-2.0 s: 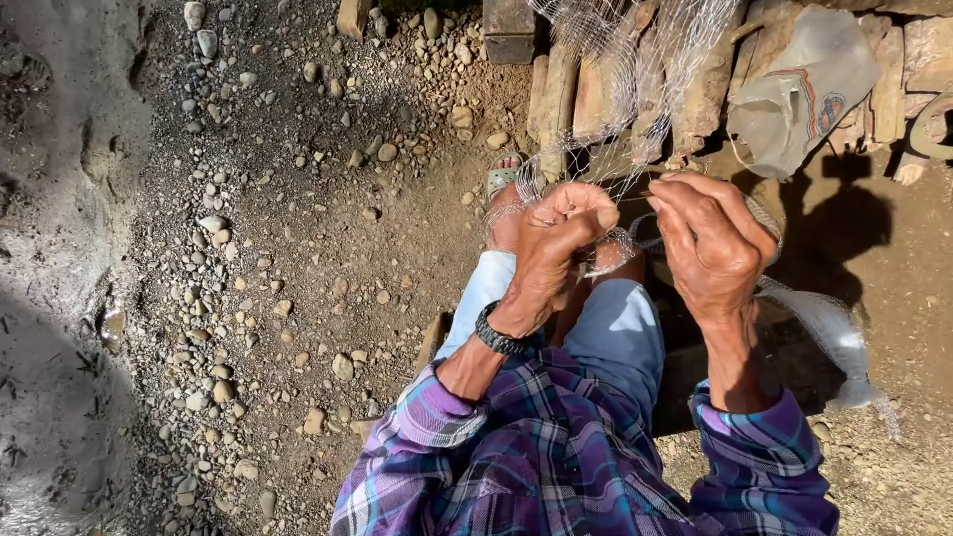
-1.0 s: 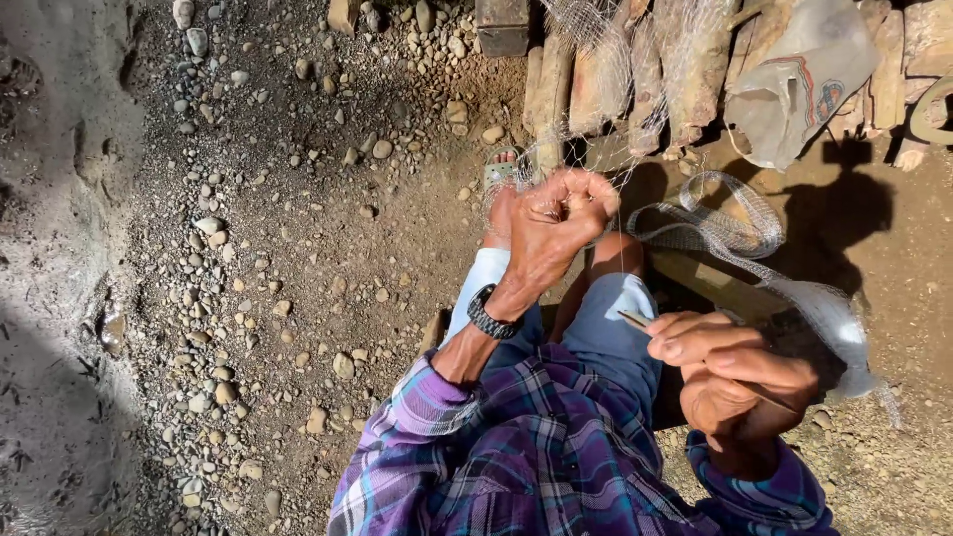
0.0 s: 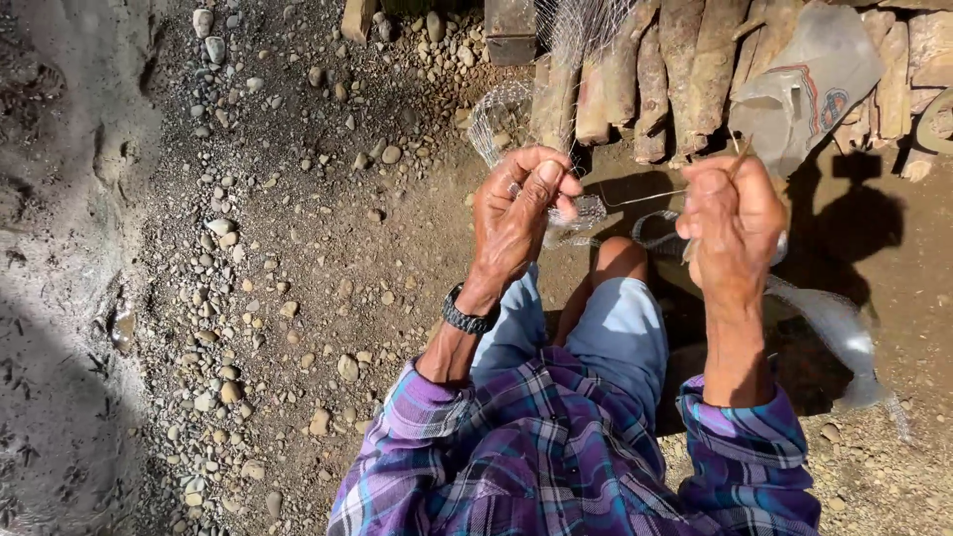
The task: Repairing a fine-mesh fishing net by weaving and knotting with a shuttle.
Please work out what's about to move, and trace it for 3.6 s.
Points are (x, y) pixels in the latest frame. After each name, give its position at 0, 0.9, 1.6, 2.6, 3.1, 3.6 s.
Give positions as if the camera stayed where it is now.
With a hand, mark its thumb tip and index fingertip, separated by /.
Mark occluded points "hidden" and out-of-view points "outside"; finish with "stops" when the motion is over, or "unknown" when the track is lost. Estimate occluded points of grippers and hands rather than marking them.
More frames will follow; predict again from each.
wooden netting shuttle wound with white line: (715, 201) (610, 252) (737, 270) (592, 249) (808, 111) (778, 321)
fine-mesh white fishing net: (573, 127) (573, 149) (568, 145) (602, 153) (588, 150) (594, 145)
left hand: (553, 170)/(568, 165) (539, 168)/(549, 171) (554, 187)/(567, 195) (587, 209)/(596, 195) (575, 204)/(580, 202) (591, 206)/(583, 194)
right hand: (706, 179)/(691, 179) (590, 226)/(602, 228) (775, 249)/(743, 243) (606, 226)/(614, 214) (905, 99)/(882, 65) (809, 294)/(792, 267)

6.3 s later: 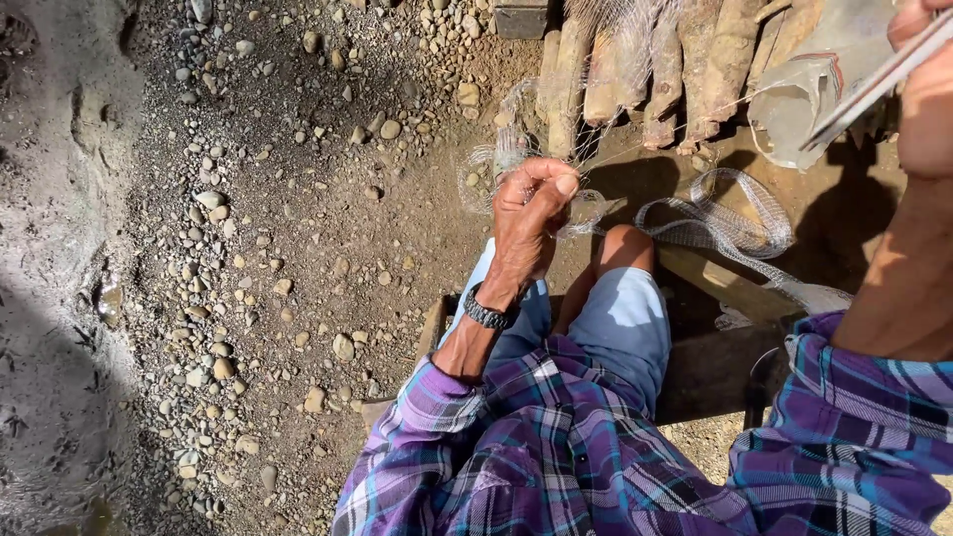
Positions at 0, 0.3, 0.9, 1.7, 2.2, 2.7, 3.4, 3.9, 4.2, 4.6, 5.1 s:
wooden netting shuttle wound with white line: (882, 77) (840, 354) (659, 237) (629, 200) (773, 429) (893, 277) (753, 73) (744, 52) (728, 54) (705, 59) (615, 236)
fine-mesh white fishing net: (593, 127) (600, 126) (621, 138) (637, 137) (633, 134) (632, 133) (587, 108) (575, 113) (575, 117) (590, 120) (581, 119)
left hand: (568, 180)/(569, 177) (578, 189)/(580, 191) (582, 198)/(597, 209) (602, 201)/(613, 200) (626, 202)/(633, 184) (616, 192)/(621, 190) (549, 173)/(562, 162) (542, 171)/(560, 161) (544, 173)/(561, 162) (554, 175)/(570, 170) (548, 177)/(565, 176)
right hand: outside (951, 336)/(930, 321) (672, 240)/(664, 225) (621, 213)/(629, 187) (822, 462)/(831, 472) outside (688, 82)/(663, 95) (648, 88)/(641, 93) (652, 98)/(632, 102) (654, 110)/(639, 119) (626, 307)/(612, 301)

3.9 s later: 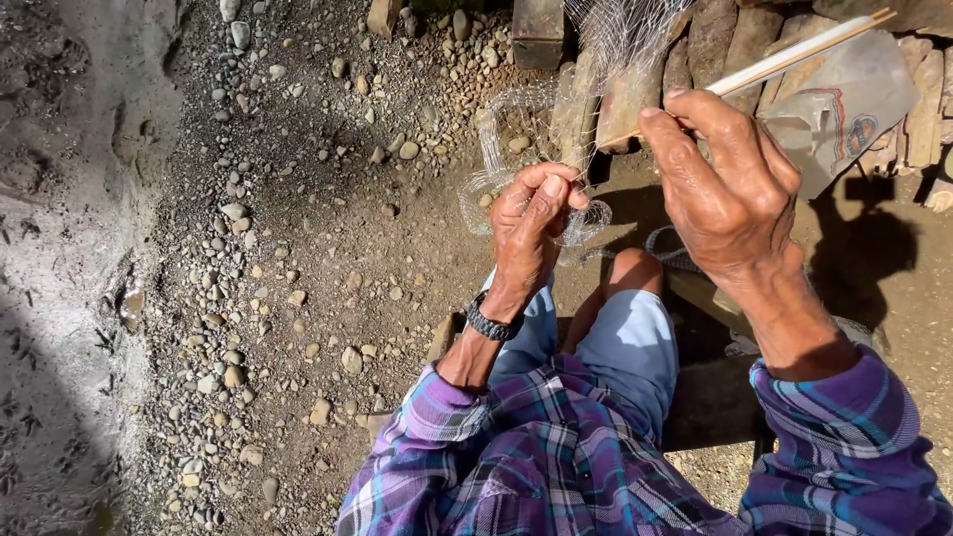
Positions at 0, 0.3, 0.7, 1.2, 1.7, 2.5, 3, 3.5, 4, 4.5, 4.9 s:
wooden netting shuttle wound with white line: (744, 77) (730, 79) (709, 83) (623, 247) (811, 334) (741, 338) (717, 352) (746, 335) (680, 351) (565, 364) (510, 324)
fine-mesh white fishing net: (588, 131) (588, 134) (602, 138) (593, 136) (625, 152) (635, 159) (632, 157) (639, 157) stops
left hand: (556, 183)/(573, 175) (558, 185)/(574, 176) (566, 188)/(582, 184) (560, 189)/(577, 189) (594, 200)/(611, 208) (598, 208)/(613, 210) (601, 208)/(618, 208) (604, 212)/(620, 209) (612, 207)/(620, 193) (636, 207)/(638, 190) (636, 217)/(640, 199)
right hand: (656, 108)/(650, 113) (660, 118)/(641, 121) (662, 129)/(648, 137) (633, 315)/(619, 308) (895, 326)/(859, 326) (775, 335)/(758, 309) (741, 345)/(722, 322) (774, 324)/(760, 296) (697, 361)/(677, 350) (576, 377)/(562, 356) (514, 337)/(513, 312)

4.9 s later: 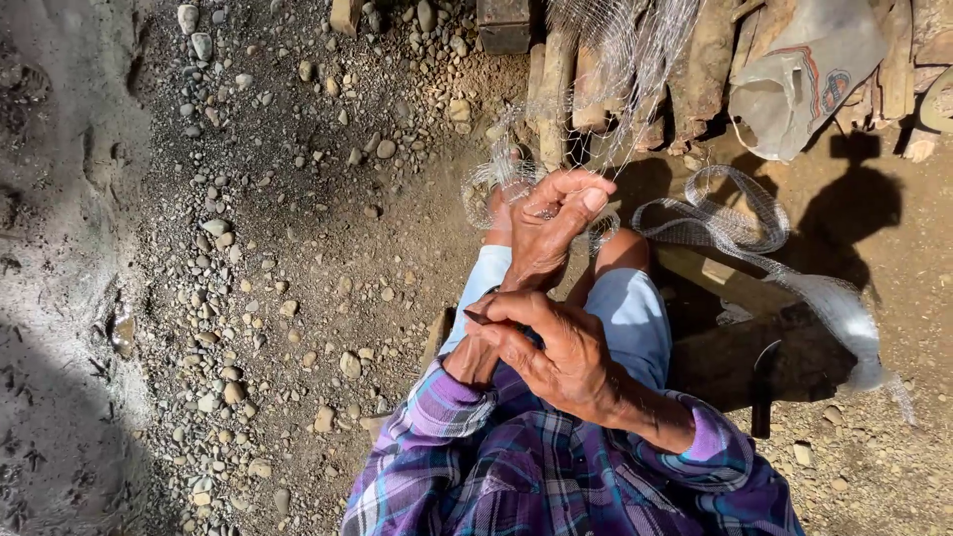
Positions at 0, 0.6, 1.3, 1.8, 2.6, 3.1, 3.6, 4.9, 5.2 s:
wooden netting shuttle wound with white line: (484, 317) (627, 272) (623, 236) (636, 177) (770, 294) (740, 261) (788, 102) (641, 85) (678, 95)
fine-mesh white fishing net: (603, 131) (605, 129) (610, 129) (617, 130) (580, 129) (578, 126) (559, 116) (589, 121) (608, 127)
left hand: (605, 197)/(607, 178) (609, 190)/(611, 176) (612, 195)/(616, 182) (620, 199)/(621, 178) (560, 171)/(581, 162) (556, 173)/(572, 158) (540, 174)/(557, 157) (598, 177)/(602, 182) (620, 189)/(631, 185)
right hand: (489, 330)/(487, 305) (627, 234)/(623, 226) (630, 204)/(629, 199) (633, 181)/(663, 145) (800, 284)/(790, 288) (749, 262)/(756, 252) (790, 105)/(785, 99) (664, 153)/(603, 139) (618, 278)/(604, 272)

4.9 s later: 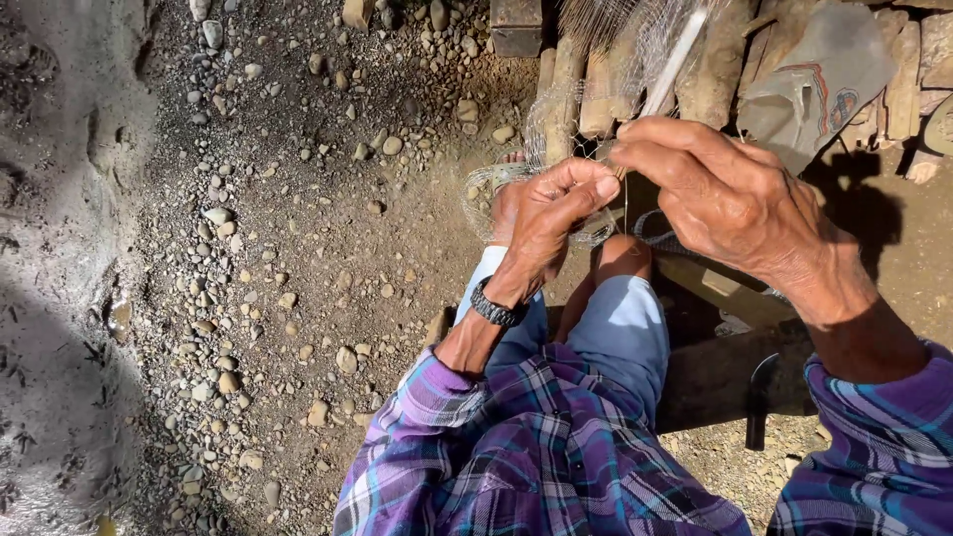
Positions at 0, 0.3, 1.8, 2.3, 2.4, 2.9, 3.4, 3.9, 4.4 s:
wooden netting shuttle wound with white line: (660, 92) (695, 105) (712, 116) (705, 295) (775, 281) (660, 352) (671, 344) (589, 352) (573, 352)
fine-mesh white fishing net: (603, 127) (623, 133) (650, 144) (600, 132) (605, 136) (605, 147) (617, 152) (627, 151) (628, 152)
left hand: (610, 183)/(613, 188) (632, 196)/(643, 191) (652, 215)/(661, 215) (579, 187)/(598, 185) (582, 190)/(600, 188) (593, 208)/(608, 193) (609, 223)/(613, 202) (617, 225)/(623, 204) (619, 226)/(628, 205)
right hand: (678, 161)/(620, 145) (627, 283)/(612, 277) (655, 255)/(639, 238) (753, 384)/(776, 350) (863, 373)/(884, 362) (710, 348)/(704, 329) (713, 332)/(699, 313) (588, 356)/(580, 328) (573, 355)/(559, 329)

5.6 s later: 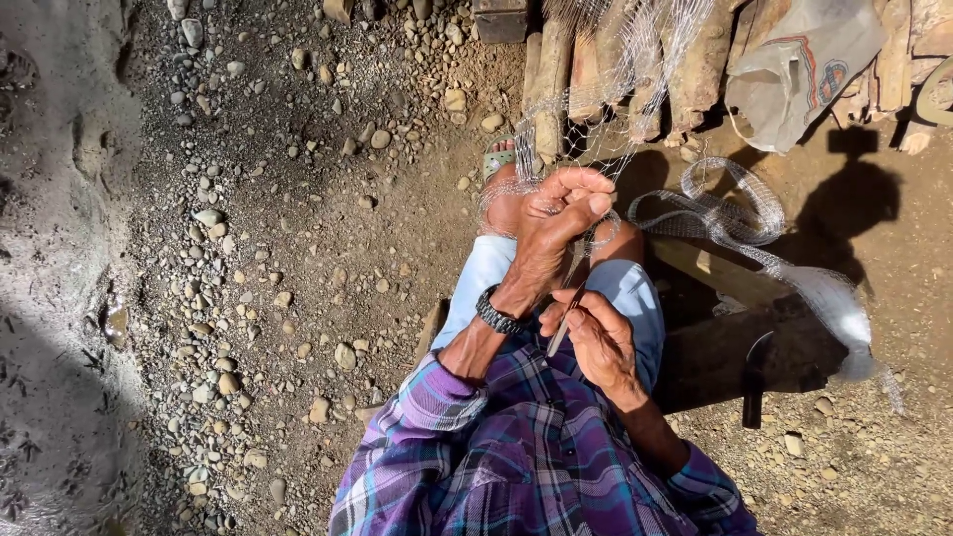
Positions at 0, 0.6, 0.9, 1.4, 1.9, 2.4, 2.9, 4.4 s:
wooden netting shuttle wound with white line: (569, 314) (671, 198) (642, 153) (631, 151) (631, 152) (606, 148) (624, 241) (724, 94)
left hand: (603, 199)/(609, 179) (606, 180)/(610, 183) (608, 175)/(605, 181) (609, 168)/(610, 169) (609, 169)/(611, 171) (600, 176)/(601, 161) (608, 170)/(609, 169) (604, 175)/(607, 178)
right hand: (576, 316)/(560, 291) (662, 211)/(666, 200) (641, 154)/(632, 147) (641, 149)/(635, 140) (640, 146)/(634, 139) (606, 192)/(592, 181) (612, 310)/(600, 309) (648, 158)/(636, 156)

